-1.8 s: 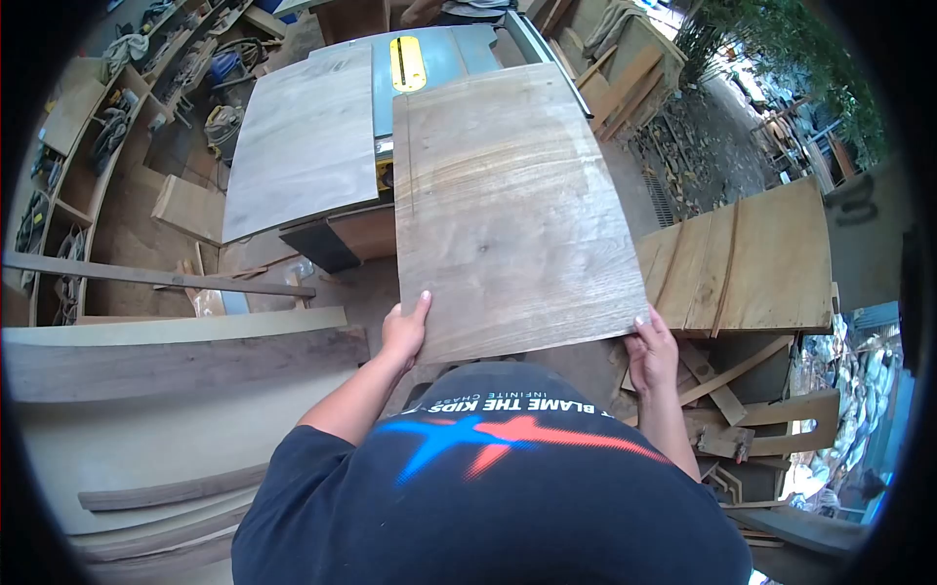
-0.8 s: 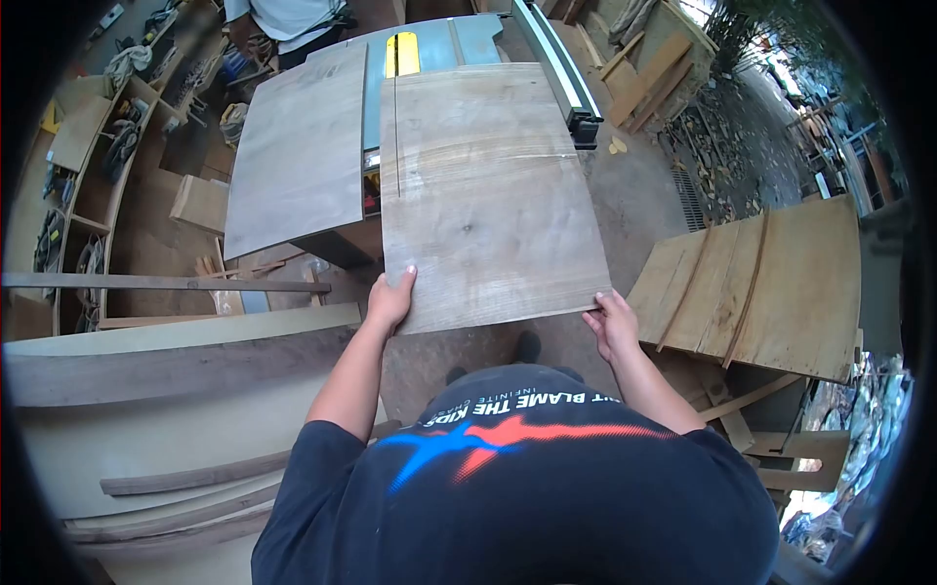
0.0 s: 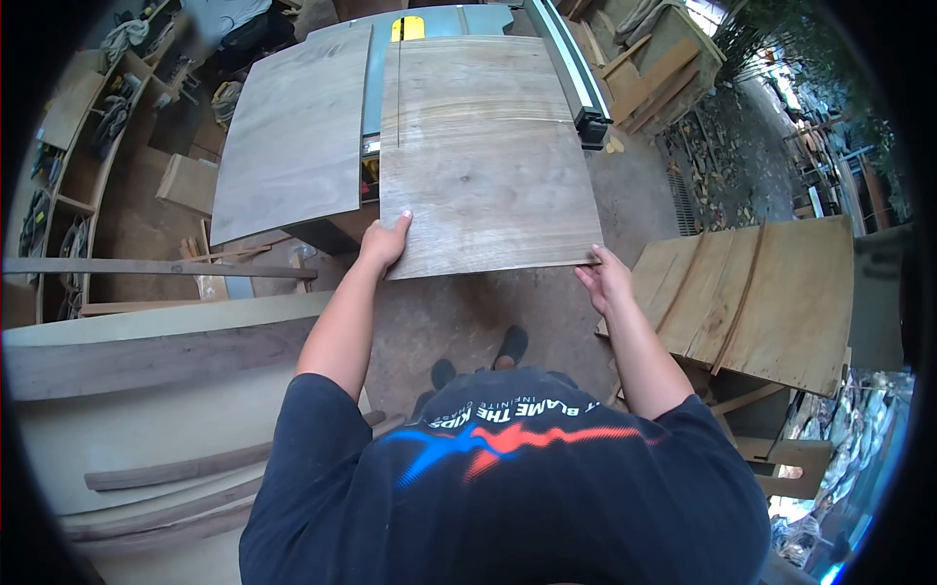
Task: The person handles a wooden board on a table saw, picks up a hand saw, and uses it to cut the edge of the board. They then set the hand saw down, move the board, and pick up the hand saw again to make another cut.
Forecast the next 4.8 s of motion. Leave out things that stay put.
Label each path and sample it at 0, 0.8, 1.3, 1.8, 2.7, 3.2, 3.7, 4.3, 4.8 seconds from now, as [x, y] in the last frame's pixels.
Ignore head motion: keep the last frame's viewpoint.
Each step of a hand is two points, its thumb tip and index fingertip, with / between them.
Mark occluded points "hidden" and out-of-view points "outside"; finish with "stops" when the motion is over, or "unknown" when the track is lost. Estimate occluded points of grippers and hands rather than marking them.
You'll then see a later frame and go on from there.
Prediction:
plywood board with saw kerf: [483, 146] [478, 94] stops
left hand: [408, 213]/[393, 224] [405, 137]/[380, 158] [439, 383]/[425, 382] [452, 340]/[440, 344] [369, 297]/[360, 306] [381, 294]/[380, 296] [386, 281]/[375, 285] [479, 330]/[466, 331] [480, 289]/[460, 294]
right hand: [596, 246]/[589, 244] [583, 204]/[595, 195] [600, 355]/[600, 351] [553, 247]/[535, 249] [515, 194]/[468, 210] [492, 257]/[498, 288] [553, 321]/[566, 332] [627, 335]/[632, 335] [630, 332]/[630, 328]

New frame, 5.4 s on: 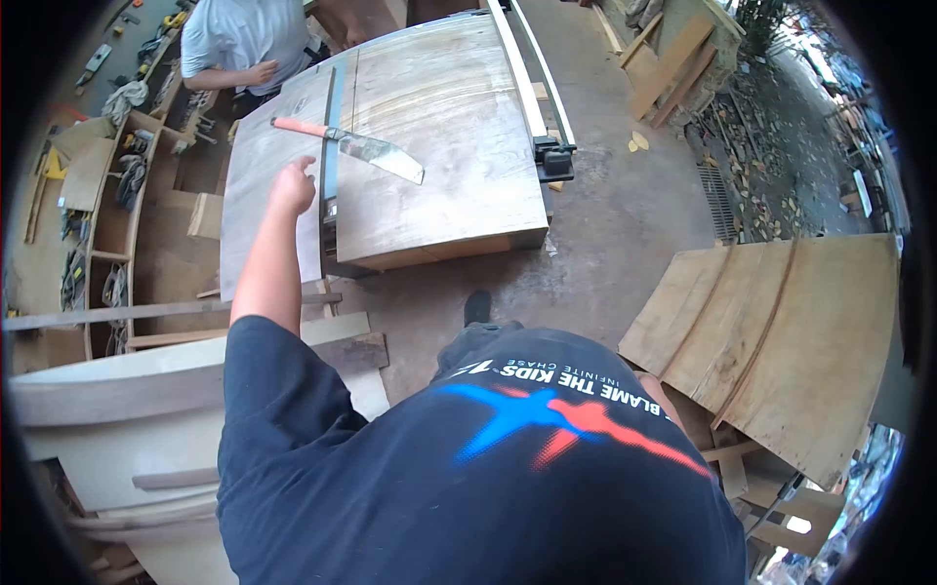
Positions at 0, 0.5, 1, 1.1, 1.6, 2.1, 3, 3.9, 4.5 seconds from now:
plywood board with saw kerf: [436, 129] [436, 129] [436, 129] [436, 129] [436, 129] [434, 139] [451, 148] hidden hidden
hand saw with orange handle: [348, 143] [316, 105] outside [280, 15] [618, 294] [629, 356] [573, 387] [579, 336] [568, 367]
left hand: [307, 179]/[309, 161] [312, 143]/[318, 125] [316, 123]/[307, 123] [364, 122]/[360, 124] [600, 377]/[608, 348] [523, 186]/[521, 147] [523, 191]/[523, 147] unknown
right hand: [622, 379]/[629, 378] [572, 351]/[587, 353] [526, 292]/[548, 277] [500, 258]/[524, 226] [627, 388]/[645, 343] [652, 426]/[652, 383] [625, 350]/[616, 302] [627, 315]/[615, 289] [609, 332]/[611, 314]

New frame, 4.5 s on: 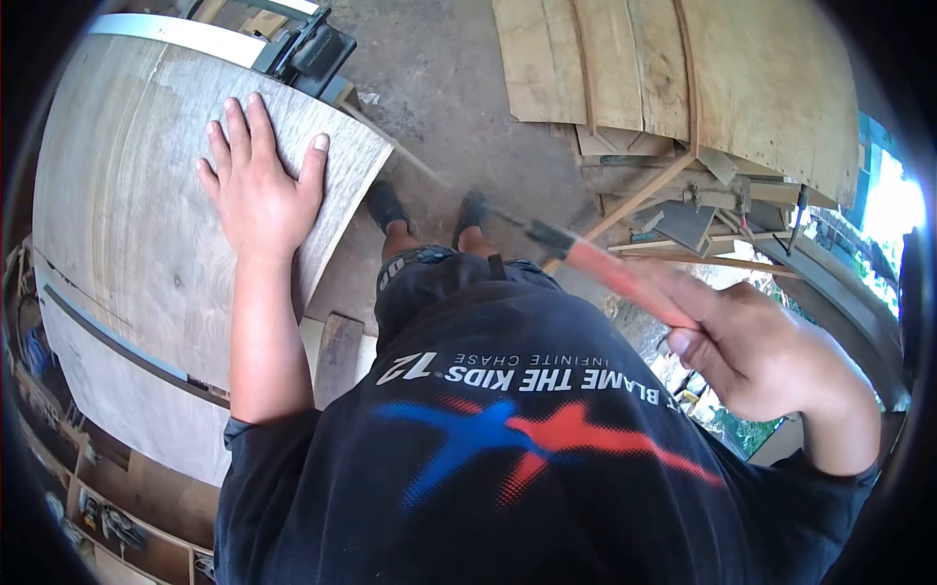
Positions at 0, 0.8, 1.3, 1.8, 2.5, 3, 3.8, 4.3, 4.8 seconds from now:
plywood board with saw kerf: hidden [167, 200] [163, 198] [169, 195] [189, 230] hidden hidden [184, 226] [188, 230]
hand saw with orange handle: [545, 237] [567, 216] [631, 277] [482, 174] [359, 157] [335, 148] [322, 146] [324, 149] [340, 137]
right hand: [684, 338]/[648, 272] [671, 297]/[636, 262] [698, 337]/[672, 322] [698, 259]/[632, 231] [484, 195]/[500, 168] [437, 153]/[452, 148] [412, 148]/[441, 132] [408, 148]/[407, 147] [463, 134]/[506, 131]

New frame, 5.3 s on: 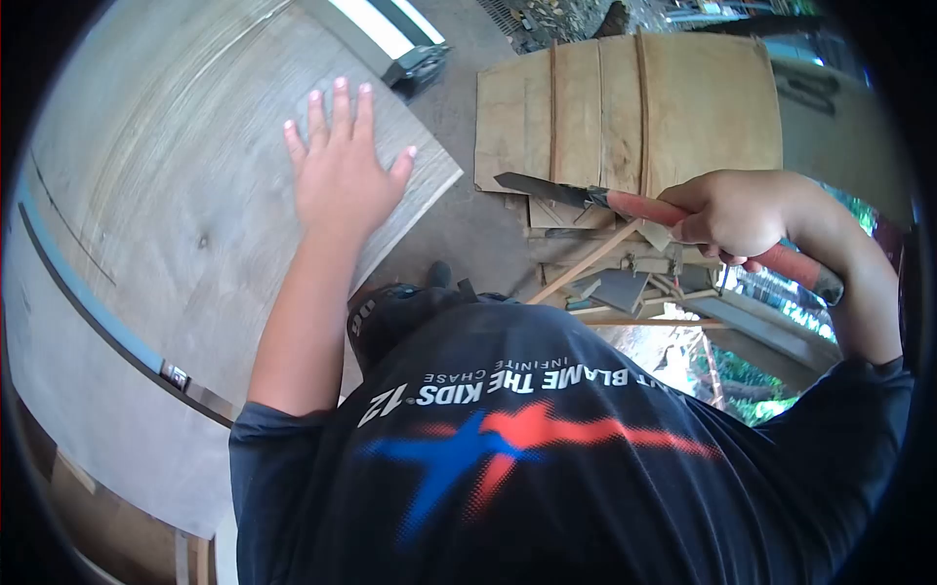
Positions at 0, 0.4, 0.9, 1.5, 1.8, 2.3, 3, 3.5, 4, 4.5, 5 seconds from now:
plywood board with saw kerf: [227, 183] [219, 141] [193, 158] stops
hand saw with orange handle: [603, 199] [606, 251] [596, 269] [572, 261] [543, 228] [583, 210] [616, 223] [617, 221] [607, 216] [619, 234] [613, 232]
left hand: [399, 146]/[360, 85] [417, 169]/[407, 119] [481, 195]/[483, 191] [471, 183]/[469, 159] [473, 188]/[473, 180] [496, 195]/[480, 192] [466, 180]/[455, 180] [471, 177]/[460, 178] [472, 177]/[461, 177] [472, 179]/[462, 181] [481, 182]/[461, 153]
right hand: [690, 233]/[665, 223] [632, 305]/[624, 279] [614, 308]/[609, 290] [597, 288]/[592, 282] [586, 280]/[585, 275] [614, 264]/[614, 260] [624, 271]/[622, 271] [627, 279]/[624, 278] [623, 272]/[620, 270] stops

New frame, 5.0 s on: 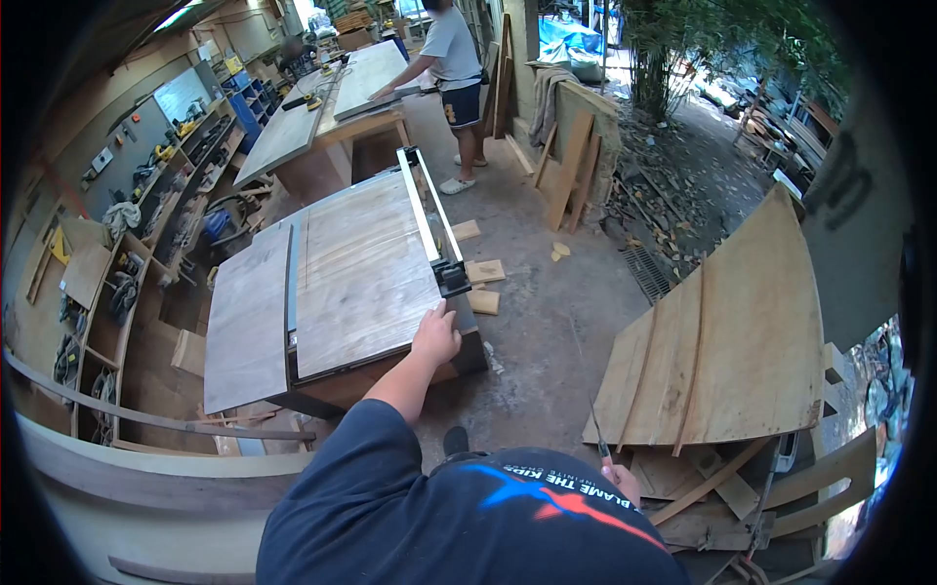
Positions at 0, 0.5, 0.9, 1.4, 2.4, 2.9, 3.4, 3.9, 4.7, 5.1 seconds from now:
plywood board with saw kerf: [363, 271] [363, 271] [363, 271] [363, 271] [363, 271] [363, 271] [364, 268] [366, 282] [366, 292] [344, 310]
hand saw with orange handle: [597, 431] [596, 419] [590, 422] [586, 417] [578, 418] [575, 421] [563, 410] [485, 376] [417, 354] [406, 355]
left hand: [455, 330]/[450, 313] [455, 331]/[448, 309] [454, 330]/[447, 308] [455, 331]/[447, 308] [454, 333]/[447, 307] [454, 330]/[448, 310] [421, 302]/[406, 283] [419, 298]/[404, 274] [413, 294]/[407, 271] [402, 262]/[406, 259]
right hand: [604, 468]/[605, 479] [607, 463]/[609, 472] [601, 463]/[604, 472] [599, 459]/[602, 471] [592, 462]/[596, 470] [591, 467]/[594, 477] [574, 459]/[570, 468] [512, 421]/[512, 420] [463, 394]/[469, 391] [463, 399]/[470, 389]

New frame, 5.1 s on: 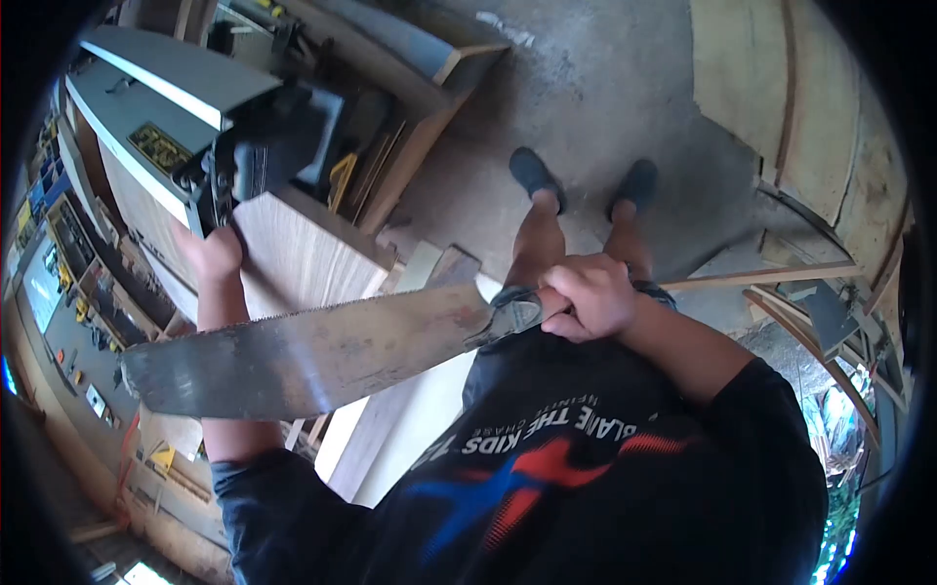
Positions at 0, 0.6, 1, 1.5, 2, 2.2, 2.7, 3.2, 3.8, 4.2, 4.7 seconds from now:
plywood board with saw kerf: [263, 256] [273, 288] [267, 281] [266, 281] [257, 258] [267, 283] [258, 235] [253, 237] [250, 242] [235, 235] [269, 299]
hand saw with orange handle: [388, 339] [354, 352] [352, 348] [345, 344] [402, 300] [468, 266] [378, 295] [390, 309] [557, 275] [632, 293] [637, 315]
left hand: [203, 187]/[206, 161] [198, 189]/[202, 170] [193, 187]/[200, 168] [197, 187]/[201, 171] [186, 192]/[185, 173] [197, 182]/[198, 164] [191, 198]/[188, 170] [188, 201]/[186, 175] [199, 173]/[173, 145] [205, 162]/[162, 150] [268, 228]/[213, 207]
right hand: [542, 327]/[544, 285] [508, 323]/[514, 281] [505, 320]/[509, 280] [501, 310]/[515, 276] [547, 299]/[558, 279] [598, 296]/[610, 283] [537, 317]/[553, 292] [551, 343]/[566, 320] [650, 381]/[663, 367] [671, 398]/[683, 387] [673, 407]/[690, 394]

